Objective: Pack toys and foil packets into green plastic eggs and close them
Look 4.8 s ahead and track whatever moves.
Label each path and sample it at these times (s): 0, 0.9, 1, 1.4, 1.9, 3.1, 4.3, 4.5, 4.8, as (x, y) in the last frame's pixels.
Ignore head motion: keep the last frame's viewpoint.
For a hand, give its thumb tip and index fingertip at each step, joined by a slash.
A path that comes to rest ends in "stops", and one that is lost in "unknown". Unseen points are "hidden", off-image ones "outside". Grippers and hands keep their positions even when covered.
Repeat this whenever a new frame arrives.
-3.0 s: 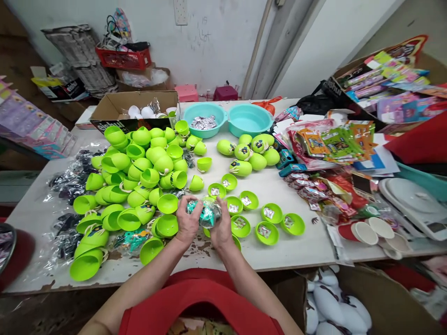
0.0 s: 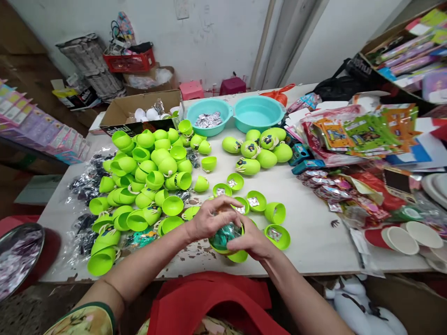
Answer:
teal toy in clear bag: (225, 234) (252, 202) (256, 202) (243, 213) (239, 222) (238, 226) (231, 230) (230, 231) (237, 218)
green egg bottom half: (222, 248) (241, 214) (245, 214) (234, 227) (232, 242) (247, 231) (240, 234) (242, 232) (246, 223)
green egg top half with claw decoration: (209, 164) (212, 165) (216, 167) (224, 197) (207, 194) (222, 225) (220, 225) (217, 222) (223, 219)
left hand: (239, 221)/(242, 216) (223, 166)/(219, 165) (221, 164)/(219, 165) (216, 180)/(221, 183) (215, 206)/(218, 184) (227, 234)/(227, 211) (225, 229)/(223, 208) (224, 229)/(225, 212) (227, 227)/(227, 208)
right hand: (226, 250)/(215, 212) (249, 210)/(250, 195) (253, 212)/(251, 197) (247, 227)/(236, 207) (235, 237)/(231, 213) (231, 241)/(239, 210) (231, 253)/(230, 218) (232, 250)/(234, 213) (231, 235)/(238, 206)

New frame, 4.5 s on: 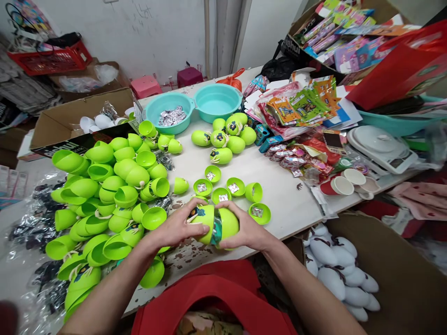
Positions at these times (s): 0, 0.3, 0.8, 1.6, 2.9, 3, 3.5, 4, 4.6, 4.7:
teal toy in clear bag: (217, 229) (220, 214) hidden hidden hidden hidden hidden hidden hidden hidden
green egg bottom half: (228, 226) (229, 217) (226, 218) (228, 220) (264, 164) (261, 162) (243, 167) stops
green egg top half with claw decoration: (203, 223) (207, 218) (207, 217) (209, 223) (253, 162) (250, 159) (257, 168) stops
purple toy in clear bag: (164, 160) (164, 160) (164, 160) (164, 160) (163, 156) (161, 155) (197, 171) (205, 203) (220, 206) (231, 215)
left hand: (209, 230)/(208, 210) (212, 227)/(209, 206) (212, 226)/(209, 204) (213, 212)/(211, 207) (180, 162)/(176, 159) (178, 162)/(176, 160) (192, 178)/(188, 175) (210, 195)/(205, 189) (228, 208)/(227, 208) (239, 224)/(241, 223)
right hand: (222, 248)/(216, 209) (217, 234)/(219, 200) (213, 236)/(215, 203) (213, 239)/(219, 205) (254, 164)/(269, 159) (251, 163)/(265, 157) (230, 174)/(239, 159) unknown

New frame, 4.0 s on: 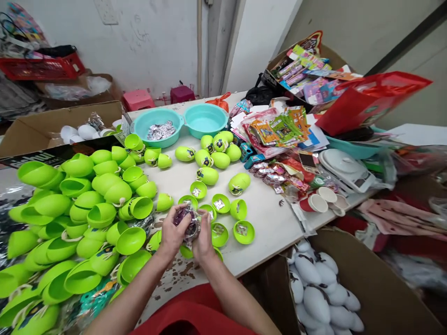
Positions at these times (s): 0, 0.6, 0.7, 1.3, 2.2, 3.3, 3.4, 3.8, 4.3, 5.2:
purple toy in clear bag: (187, 221) (212, 232) (225, 243) (265, 246) (246, 251) (220, 236) (217, 236) (219, 242) (221, 249) hidden
green egg bottom half: (243, 232) (243, 232) (243, 232) (243, 232) hidden (212, 251) (210, 251) (211, 242) (217, 242) (217, 250)
green egg top half with claw decoration: (164, 202) (164, 202) (164, 202) (164, 202) (164, 202) (166, 196) (169, 202) (198, 242) (200, 246) (204, 252)
left hand: (191, 215)/(187, 208) (208, 229)/(208, 229) (219, 246)/(221, 246) (253, 227)/(250, 224) (254, 250)/(247, 252) (172, 203)/(166, 189) (178, 205)/(168, 189) (201, 250)/(203, 220) (202, 256)/(209, 233) (204, 279)/(215, 247)

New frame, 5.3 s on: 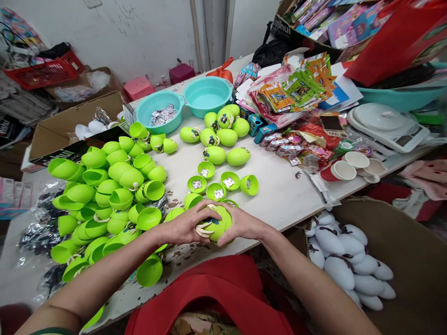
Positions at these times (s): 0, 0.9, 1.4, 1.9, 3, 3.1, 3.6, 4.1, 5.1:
green egg bottom half: (225, 221) (229, 220) (228, 219) (226, 219) (228, 212) (229, 214) (235, 206) (237, 219) (230, 223)
green egg top half with claw decoration: (212, 223) (211, 220) (210, 218) (208, 217) (210, 211) (211, 213) (212, 205) (211, 217) (206, 221)
left hand: (211, 246)/(221, 220) (213, 240)/(219, 210) (212, 235)/(216, 207) (212, 232)/(217, 206) (220, 208)/(213, 198) (220, 207)/(214, 198) (220, 208)/(215, 186) (218, 237)/(210, 191) (215, 238)/(213, 205)
right hand: (218, 244)/(208, 205) (218, 234)/(216, 203) (218, 227)/(214, 205) (216, 224)/(213, 205) (219, 207)/(215, 202) (219, 207)/(215, 201) (222, 219)/(226, 191) (226, 228)/(228, 201) (226, 225)/(222, 205)

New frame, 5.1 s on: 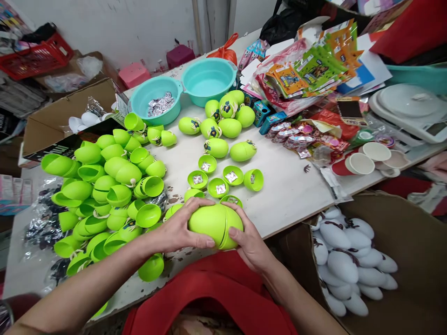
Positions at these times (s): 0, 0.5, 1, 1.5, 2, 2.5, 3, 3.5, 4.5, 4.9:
green egg bottom half: (233, 228) (233, 227) (232, 217) (228, 220) (225, 217) (291, 169) (273, 145) (266, 146) stops
green egg top half with claw decoration: (207, 225) (207, 224) (208, 217) (211, 213) (215, 206) (278, 166) (265, 151) (262, 142) stops
dark toy in clear bag: (159, 200) (159, 200) (159, 200) (159, 200) (159, 200) (159, 200) (169, 197) (163, 193) (221, 206) (256, 187)
left hand: (216, 244)/(214, 206) (217, 232)/(213, 206) (221, 212)/(215, 203) (221, 211)/(216, 198) (221, 202)/(216, 191) (168, 181)/(168, 179) (163, 197)/(166, 198) (157, 192)/(159, 192) (227, 205)/(227, 189) (260, 186)/(261, 184)
right hand: (229, 231)/(225, 205) (221, 235)/(224, 209) (221, 225)/(223, 205) (227, 199)/(216, 206) (229, 202)/(227, 200) (283, 165)/(288, 165) (272, 147)/(276, 153) (275, 169)/(284, 169) (220, 184)/(215, 192) (268, 190)/(263, 187)

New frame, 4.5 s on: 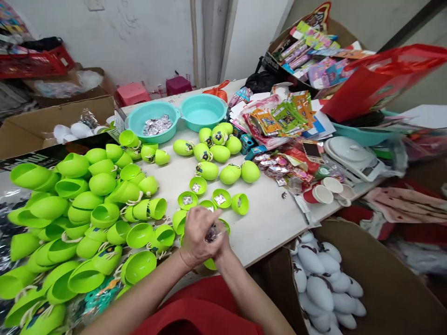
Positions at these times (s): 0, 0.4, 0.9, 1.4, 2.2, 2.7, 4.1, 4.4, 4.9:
dark toy in clear bag: (214, 232) (245, 213) (255, 199) (222, 227) (209, 190) (216, 190) (225, 226) stops
green egg bottom half: (240, 204) (240, 204) (249, 210) (235, 209) (206, 207) (214, 208) (227, 227) (228, 228) (224, 229)
green egg top half with claw decoration: (162, 157) (162, 157) (162, 157) (162, 157) (162, 157) (177, 177) (209, 220) (211, 223) (206, 224)
left hand: (219, 230)/(220, 214) (247, 211)/(248, 210) (258, 194)/(253, 196) (238, 223)/(235, 221) (184, 158)/(175, 152) (173, 163)/(171, 163) (211, 228)/(216, 207) (216, 237)/(218, 209) (209, 245)/(217, 212)
right hand: (213, 208)/(207, 216) (254, 215)/(249, 211) (241, 212)/(251, 197) (214, 241)/(211, 219) (202, 204)/(205, 194) (211, 201)/(214, 193) (214, 243)/(214, 209) (211, 248)/(215, 207) (212, 248)/(208, 210)

